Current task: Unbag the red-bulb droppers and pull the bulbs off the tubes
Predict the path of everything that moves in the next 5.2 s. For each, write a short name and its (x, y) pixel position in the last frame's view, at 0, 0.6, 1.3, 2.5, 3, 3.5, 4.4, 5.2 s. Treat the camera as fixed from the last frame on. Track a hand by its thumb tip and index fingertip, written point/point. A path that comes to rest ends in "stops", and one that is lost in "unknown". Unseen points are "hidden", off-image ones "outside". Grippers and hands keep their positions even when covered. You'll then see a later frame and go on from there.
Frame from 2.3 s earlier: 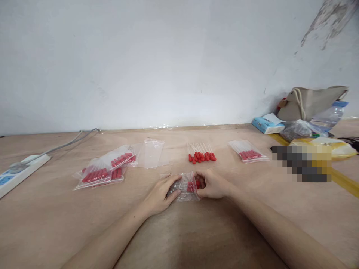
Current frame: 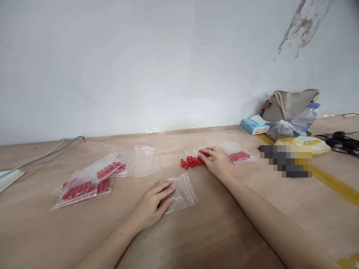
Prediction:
clear zip bag: (177, 194) (177, 194) (176, 189) (145, 162) stops
clear zip bag: (238, 153) (238, 153) (238, 153) (242, 146) (176, 202) (177, 203) (167, 209) (165, 209)
left hand: (171, 199)/(178, 187) (171, 199)/(179, 187) (168, 197)/(174, 185) (151, 173)/(149, 170) (164, 194)/(166, 181) (174, 203)/(179, 189) (174, 195)/(182, 195) (178, 201)/(183, 207)
right hand: (201, 154)/(199, 151) (196, 161)/(194, 155) (203, 156)/(201, 151) (242, 150)/(242, 144) (181, 188)/(179, 185) (190, 191)/(187, 182) (184, 194)/(180, 180) (185, 202)/(185, 207)

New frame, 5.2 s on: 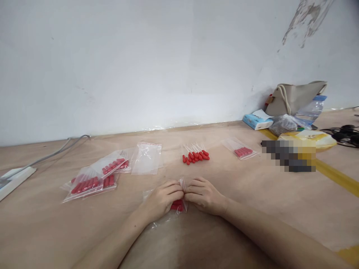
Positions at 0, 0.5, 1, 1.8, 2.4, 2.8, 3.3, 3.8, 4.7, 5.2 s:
clear zip bag: (167, 202) (168, 200) (171, 201) (172, 196) (174, 196) (174, 196) (174, 195) stops
bunch of red-bulb droppers: hidden hidden hidden hidden (184, 190) (186, 189) (187, 186) (186, 187) (207, 164) (215, 148)
left hand: (179, 195)/(184, 200) (176, 194)/(182, 198) (179, 211)/(182, 185) (180, 203)/(183, 183) stops
right hand: (186, 195)/(186, 200) (191, 203)/(189, 205) (186, 194)/(181, 188) (186, 192)/(184, 191) (194, 193)/(185, 187) (189, 203)/(183, 191) (192, 187)/(190, 183) (191, 196)/(181, 185) (213, 163)/(210, 157) (215, 150)/(218, 150)

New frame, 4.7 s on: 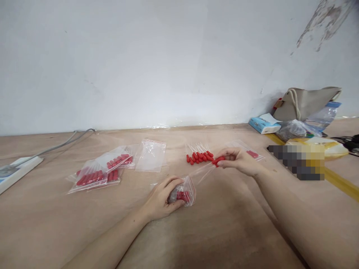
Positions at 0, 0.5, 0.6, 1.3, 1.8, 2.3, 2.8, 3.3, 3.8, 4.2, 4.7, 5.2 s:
clear zip bag: (177, 193) (178, 192) (178, 193) (178, 193) (178, 193) (176, 193) (177, 194) (178, 195) (182, 195) (177, 206) (178, 199) (178, 199)
bunch of red-bulb droppers: (211, 165) (220, 150) (218, 153) (215, 153) stops
bunch of red-bulb droppers: (180, 196) (180, 195) (180, 196) (180, 195) (180, 195) (179, 195) (184, 194) (196, 181) (200, 156) (183, 175) (182, 155) (181, 155)
left hand: (182, 201)/(184, 182) (183, 201)/(185, 182) (184, 201)/(185, 182) (183, 200)/(185, 182) (183, 201)/(184, 180) (183, 199)/(187, 180) (185, 206)/(187, 182) (182, 197)/(189, 181) (188, 204)/(191, 190) (188, 170)/(185, 172) (184, 150)/(182, 147) (180, 152)/(178, 151)
right hand: (219, 165)/(215, 159) (219, 152)/(223, 152) (218, 153)/(221, 153) (215, 159)/(215, 155) (219, 155)/(220, 152) (188, 203)/(183, 195) (193, 200)/(188, 193) (205, 180)/(202, 175) (207, 162)/(207, 155) (191, 193)/(183, 189) (190, 218)/(187, 201) (192, 214)/(186, 199)

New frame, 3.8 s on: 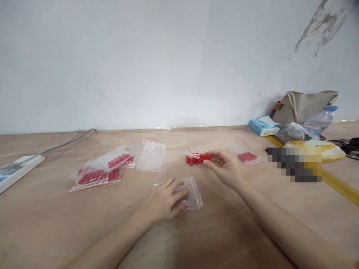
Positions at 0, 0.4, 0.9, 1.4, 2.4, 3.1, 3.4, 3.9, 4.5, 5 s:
clear zip bag: (182, 194) (177, 204) (177, 198) (177, 198) (177, 201) (152, 158) stops
bunch of red-bulb droppers: (200, 157) (183, 174) (182, 156) stops
clear zip bag: (245, 153) (245, 153) (245, 153) (245, 153) (245, 153) (243, 153) (247, 155) (182, 197) (179, 194) (176, 200)
left hand: (187, 203)/(190, 189) (188, 170)/(185, 172) (184, 151)/(182, 148) (180, 153)/(178, 152) (176, 190)/(174, 179) (158, 171)/(157, 163) (158, 168)/(157, 159) (162, 175)/(166, 170) (180, 202)/(186, 182) (184, 195)/(192, 194)
right hand: (206, 163)/(207, 155) (190, 193)/(183, 188) (189, 217)/(186, 200) (191, 213)/(186, 199) (203, 205)/(191, 189) (240, 155)/(255, 150) (249, 153)/(255, 150) (190, 190)/(192, 173) (194, 190)/(193, 177) (186, 201)/(187, 183)

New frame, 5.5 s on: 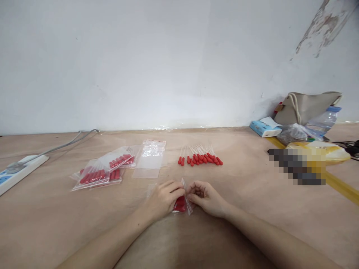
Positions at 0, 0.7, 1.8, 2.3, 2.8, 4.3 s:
clear zip bag: (172, 199) (173, 199) (176, 193) (178, 192) stops
bunch of red-bulb droppers: hidden hidden hidden (190, 187) (205, 171) (188, 155)
left hand: (179, 193)/(186, 195) (180, 194)/(184, 196) (181, 202)/(187, 180) (181, 201)/(185, 180) (181, 200)/(184, 180) (174, 197)/(181, 185)
right hand: (186, 196)/(187, 194) (190, 198)/(190, 202) (189, 190)/(187, 184) (195, 190)/(193, 183) (213, 168)/(210, 164) (192, 196)/(189, 189)

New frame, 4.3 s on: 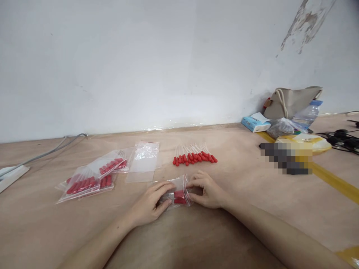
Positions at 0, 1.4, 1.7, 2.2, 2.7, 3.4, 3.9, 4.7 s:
clear zip bag: (173, 193) (175, 190) (175, 190) (176, 190) (176, 189) (177, 189) (178, 192) (145, 166)
bunch of red-bulb droppers: (176, 197) (202, 171) (207, 139) (187, 153) stops
left hand: (169, 199)/(177, 187) (173, 196)/(179, 183) (173, 196)/(178, 183) (172, 196)/(178, 185) (173, 196)/(179, 185) (173, 198)/(179, 184) (174, 200)/(179, 186) (131, 162)/(129, 159)
right hand: (188, 197)/(184, 190) (210, 168)/(206, 164) (211, 143)/(210, 140) (187, 157)/(183, 156) (188, 156)/(182, 154) (190, 166)/(192, 168) (188, 178)/(189, 180) (190, 177)/(189, 171)

